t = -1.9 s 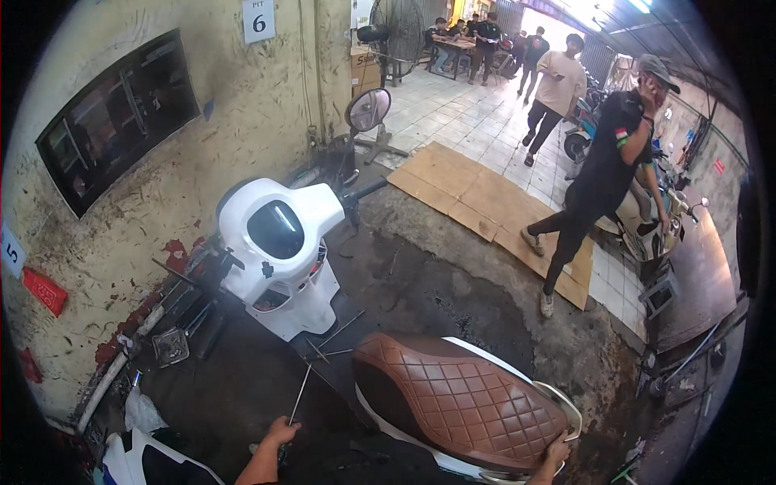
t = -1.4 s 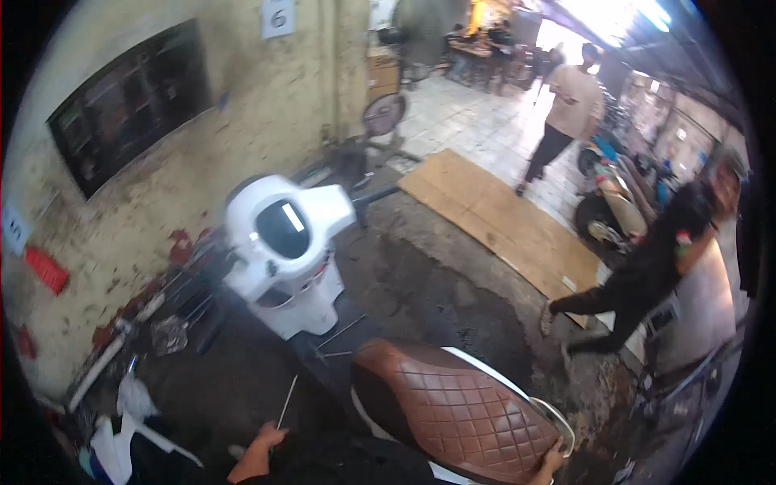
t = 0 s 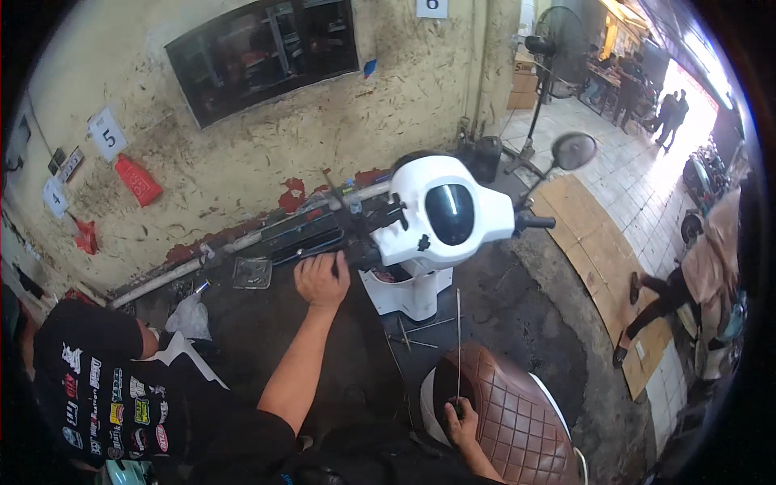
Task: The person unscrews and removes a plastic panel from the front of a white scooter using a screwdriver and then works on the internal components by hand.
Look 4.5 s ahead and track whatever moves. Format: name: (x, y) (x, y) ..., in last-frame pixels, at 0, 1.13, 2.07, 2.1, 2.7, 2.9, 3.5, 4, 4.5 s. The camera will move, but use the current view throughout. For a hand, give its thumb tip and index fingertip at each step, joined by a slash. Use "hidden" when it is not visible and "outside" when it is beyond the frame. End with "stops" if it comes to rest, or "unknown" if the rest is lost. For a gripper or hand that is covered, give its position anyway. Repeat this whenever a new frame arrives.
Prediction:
long green-handled screwdriver: (460, 361) (413, 300) (434, 278) (430, 276) (436, 277) (426, 276) (423, 264) (428, 267) (422, 259)
white scooter handlebar assembly: (446, 218) (464, 211) (459, 236) (454, 234) (444, 249) stops
left hand: (341, 255)/(335, 259) (353, 231)/(348, 223) (346, 246)/(340, 242) (344, 243)/(338, 239) (350, 255)/(342, 252) (335, 326)/(323, 321) (336, 369)/(328, 369) (332, 340)/(316, 346) (412, 268)/(408, 252)
right hand: (449, 406)/(453, 405) (399, 317)/(397, 308) (419, 299)/(425, 285) (418, 298)/(426, 283) (426, 298)/(432, 282) (418, 298)/(421, 281) (412, 302)/(419, 285) (419, 291)/(424, 276) (412, 284)/(420, 270)

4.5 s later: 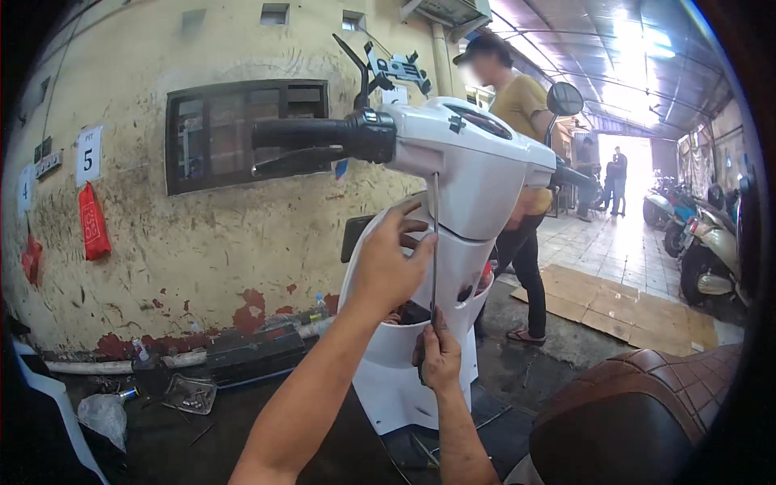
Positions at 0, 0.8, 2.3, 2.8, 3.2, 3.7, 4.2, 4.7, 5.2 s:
left hand: (430, 238)/(419, 208) (441, 278)/(431, 251) (416, 331)/(405, 326) (417, 331)/(405, 325) (414, 324)/(403, 325) stops
right hand: (427, 330)/(433, 306) (434, 324)/(425, 318) (436, 343)/(424, 343) (434, 345)/(422, 343) (423, 320)/(430, 298) (437, 253)/(440, 231) (440, 250)/(442, 231) stops

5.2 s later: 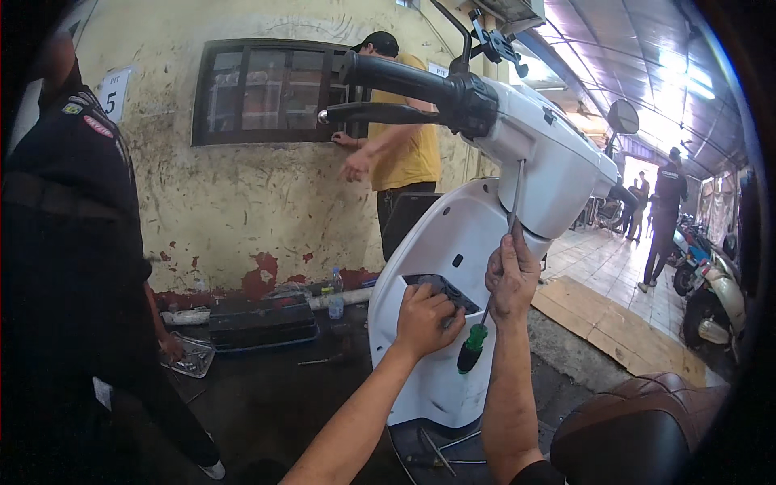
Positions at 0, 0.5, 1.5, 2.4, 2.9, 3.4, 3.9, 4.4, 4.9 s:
long green-handled screwdriver: (498, 274) (493, 273) (490, 269) (483, 263) (481, 265) (486, 266) stops
left hand: (459, 312)/(448, 316) (459, 312)/(445, 316) (470, 354)/(462, 340) (463, 345)/(457, 336) (455, 341)/(459, 340) (463, 347)/(462, 346) (459, 341)/(468, 340) stops
right hand: (508, 238)/(507, 218) (502, 235)/(502, 216) (506, 211)/(500, 196) (504, 192)/(502, 181) stops

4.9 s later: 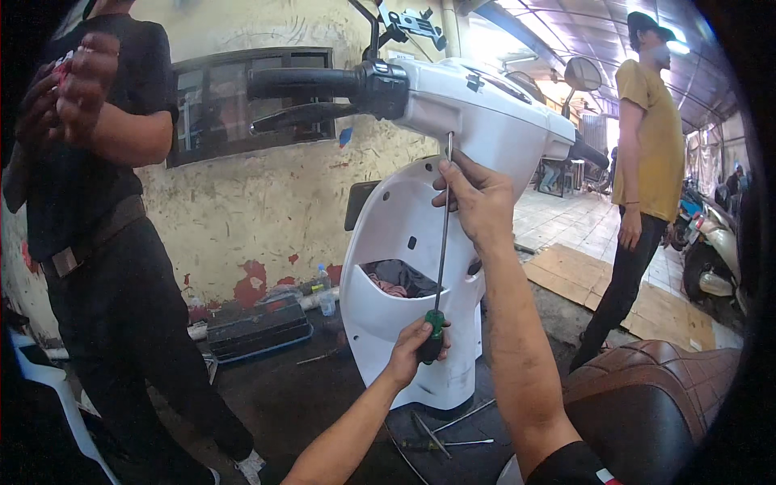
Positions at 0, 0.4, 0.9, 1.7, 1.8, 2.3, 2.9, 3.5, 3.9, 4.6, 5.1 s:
long green-handled screwdriver: (443, 249) (444, 254) (527, 284) (528, 252) (529, 246) (537, 251) stops
left hand: (427, 323)/(446, 325) (426, 311)/(457, 344) (439, 331)/(430, 310) (415, 297)/(407, 298) stops
right hand: (445, 163)/(445, 153) (442, 165)/(436, 164) (552, 228)/(539, 219) (538, 174)/(533, 173) (540, 170)/(537, 167) (540, 169)/(531, 169) (539, 165)/(535, 164) (542, 167)/(536, 164) (541, 163)/(534, 164) (540, 163)/(538, 161) (545, 162)/(541, 162)

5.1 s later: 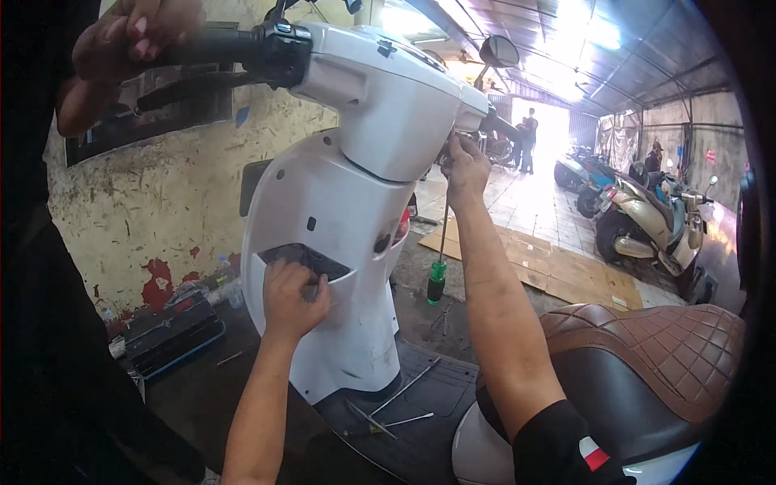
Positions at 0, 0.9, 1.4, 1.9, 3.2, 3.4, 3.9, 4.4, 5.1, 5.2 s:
left hand: (320, 280)/(312, 287) (332, 276)/(322, 273) (333, 281)/(323, 269) (332, 284)/(323, 270) (334, 283)/(325, 274) (334, 279)/(324, 273) (337, 282)/(328, 275) (332, 280)/(323, 276) stops

